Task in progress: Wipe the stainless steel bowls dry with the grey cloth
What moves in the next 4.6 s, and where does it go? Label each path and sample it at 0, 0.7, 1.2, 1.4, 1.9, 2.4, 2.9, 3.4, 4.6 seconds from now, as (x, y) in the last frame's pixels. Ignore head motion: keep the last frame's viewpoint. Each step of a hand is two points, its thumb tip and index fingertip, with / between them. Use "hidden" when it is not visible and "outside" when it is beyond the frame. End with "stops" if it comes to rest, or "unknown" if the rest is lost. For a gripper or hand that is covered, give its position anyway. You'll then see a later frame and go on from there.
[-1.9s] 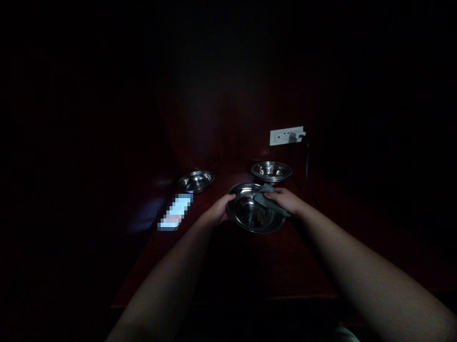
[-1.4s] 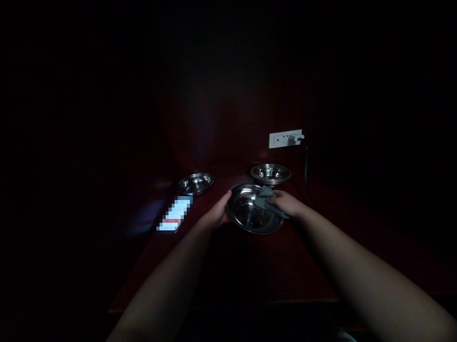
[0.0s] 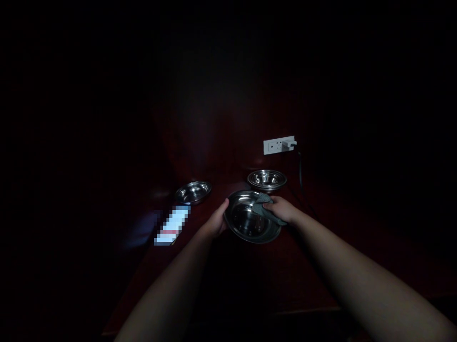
stainless steel bowl: (252, 217) (251, 216) (253, 222) (252, 221) (252, 211) (251, 209) (250, 208) (253, 218) (255, 226)
left hand: (229, 199)/(243, 204) (234, 206)/(239, 205) (232, 202)/(241, 206) (230, 200)/(243, 204) (231, 199)/(239, 198) (233, 201)/(234, 195) (235, 211)/(233, 195) (235, 213)/(240, 203) (236, 207)/(243, 212)

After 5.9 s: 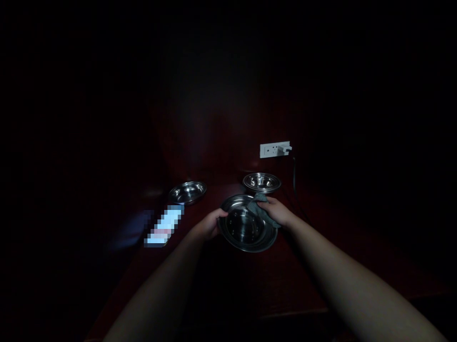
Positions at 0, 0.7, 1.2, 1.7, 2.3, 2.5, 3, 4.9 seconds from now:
stainless steel bowl: (247, 223) (248, 222) (248, 222) (247, 218) (242, 207) (241, 204) (242, 205) (244, 212)
grey cloth: (262, 207) (262, 204) (263, 201) (267, 198) (263, 205) (262, 207) (263, 205) (265, 200)
left hand: (228, 214)/(234, 216) (227, 213)/(233, 216) (227, 211)/(234, 215) (227, 211)/(232, 213) (223, 202)/(231, 203) (222, 197)/(223, 192) (230, 210)/(227, 195) (225, 210)/(232, 212)
right hand: (257, 204)/(254, 203) (259, 196)/(258, 200) (262, 193)/(261, 198) (268, 191)/(265, 195) (259, 197)/(257, 199) (259, 200)/(257, 200) (260, 200)/(258, 200) (266, 192)/(263, 193)

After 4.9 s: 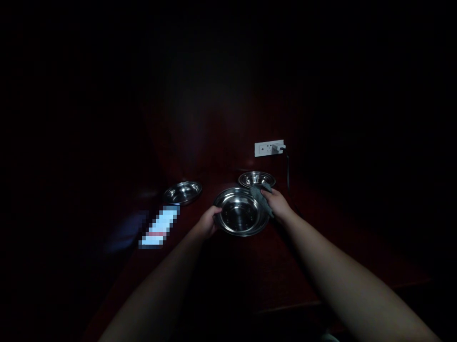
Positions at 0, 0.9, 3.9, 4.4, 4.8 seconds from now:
stainless steel bowl: (241, 211) (224, 198) (182, 193) stops
stainless steel bowl: hidden hidden hidden (221, 197) (216, 185)
grey cloth: (261, 199) (267, 207) (276, 200) (274, 198) (272, 200)
left hand: (221, 209)/(228, 211) (219, 200)/(204, 191) unknown
right hand: (261, 191)/(258, 192) (268, 203)/(264, 203) (267, 191)/(265, 194) (266, 187)/(264, 191) unknown

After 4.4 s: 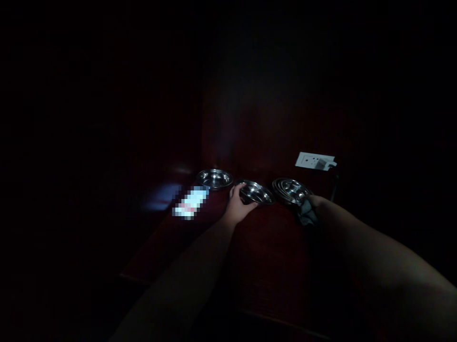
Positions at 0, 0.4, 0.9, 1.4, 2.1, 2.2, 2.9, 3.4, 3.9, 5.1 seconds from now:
stainless steel bowl: (255, 193) (253, 180) (268, 180) (283, 209) (268, 211) (269, 213) (269, 213) (271, 218) (268, 219) (266, 213)
grey cloth: (306, 212) (306, 213) (305, 215) (315, 215) (313, 213) (313, 213) (284, 205) (294, 207) (292, 211) (295, 208)
stack of stainless steel bowls: (292, 191) (297, 190) (305, 188) stops
left hand: (257, 205)/(246, 186) (250, 194)/(243, 194) (241, 185)/(259, 197) (257, 200)/(260, 210) (250, 197)/(258, 197) (250, 197)/(259, 197) (249, 197)/(258, 197) (252, 198)/(262, 201) (252, 197)/(261, 201) (247, 193)/(256, 197)

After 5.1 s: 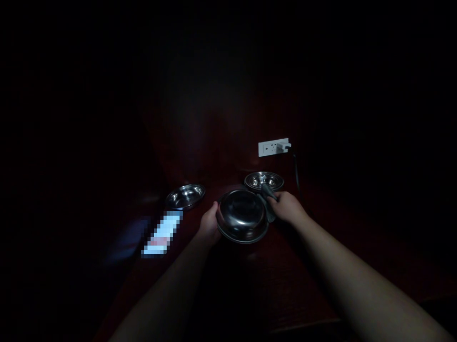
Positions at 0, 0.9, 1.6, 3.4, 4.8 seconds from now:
stainless steel bowl: (242, 216) (245, 220) (253, 227) (239, 218) (235, 208)
grey cloth: (268, 200) (275, 197) (245, 195) (247, 197) (259, 194)
left hand: (218, 203)/(228, 203) (222, 202)/(232, 204) (230, 206)/(238, 208) unknown
right hand: (268, 198)/(266, 203) (279, 186)/(278, 191) (253, 199)/(243, 195) (253, 207)/(246, 196) (263, 192)/(259, 199)

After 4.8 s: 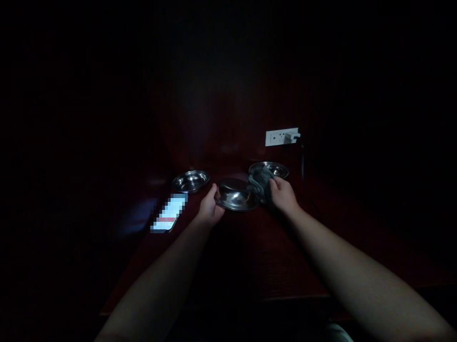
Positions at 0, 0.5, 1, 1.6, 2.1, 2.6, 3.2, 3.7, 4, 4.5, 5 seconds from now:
stainless steel bowl: (237, 194) (239, 200) (235, 196) (237, 192) (242, 186) (243, 181) (239, 183) (239, 185) (241, 185) (238, 186) (235, 187)
grey cloth: (262, 182) (273, 180) (237, 195) (242, 192) (251, 187) (253, 185) (245, 183) stops
left hand: (217, 185)/(221, 185) (222, 187)/(228, 189) (219, 185)/(231, 183) (242, 197)/(244, 187) (260, 214)/(260, 196) (259, 208)/(262, 195) (249, 198)/(246, 183) (230, 185)/(232, 177) (226, 184)/(232, 178) (238, 188)/(245, 183) (239, 188)/(243, 183)
right hand: (266, 180)/(262, 187) (279, 177)/(277, 174) (247, 204)/(238, 201) (244, 206)/(241, 182) (249, 194)/(249, 174) (258, 187)/(254, 169) (250, 193)/(247, 173) (250, 192)/(248, 173) (248, 195)/(254, 171) (247, 199)/(253, 173) (244, 202)/(252, 172)

